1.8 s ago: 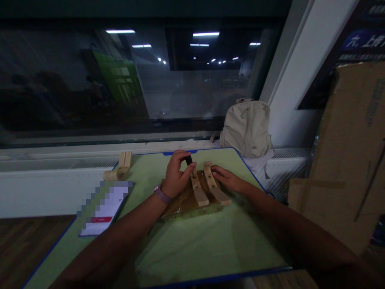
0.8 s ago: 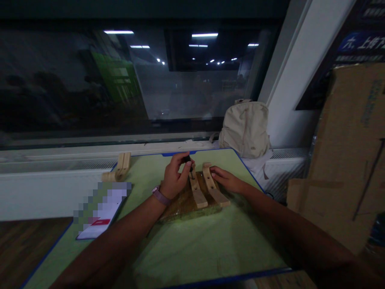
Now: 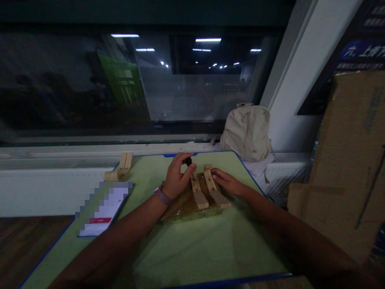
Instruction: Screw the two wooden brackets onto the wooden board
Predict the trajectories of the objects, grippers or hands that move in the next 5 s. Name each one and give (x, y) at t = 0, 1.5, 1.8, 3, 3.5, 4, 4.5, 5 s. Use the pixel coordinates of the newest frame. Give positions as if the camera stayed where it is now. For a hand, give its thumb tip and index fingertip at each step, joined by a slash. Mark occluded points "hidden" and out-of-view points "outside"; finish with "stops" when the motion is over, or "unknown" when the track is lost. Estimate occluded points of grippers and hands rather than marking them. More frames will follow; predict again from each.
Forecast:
left hand: (193, 164)/(194, 155) (188, 162)/(185, 149) (194, 165)/(193, 157) (192, 164)/(194, 155) (192, 163)/(194, 152) (198, 167)/(195, 156) (190, 163)/(193, 152) (191, 162)/(194, 151)

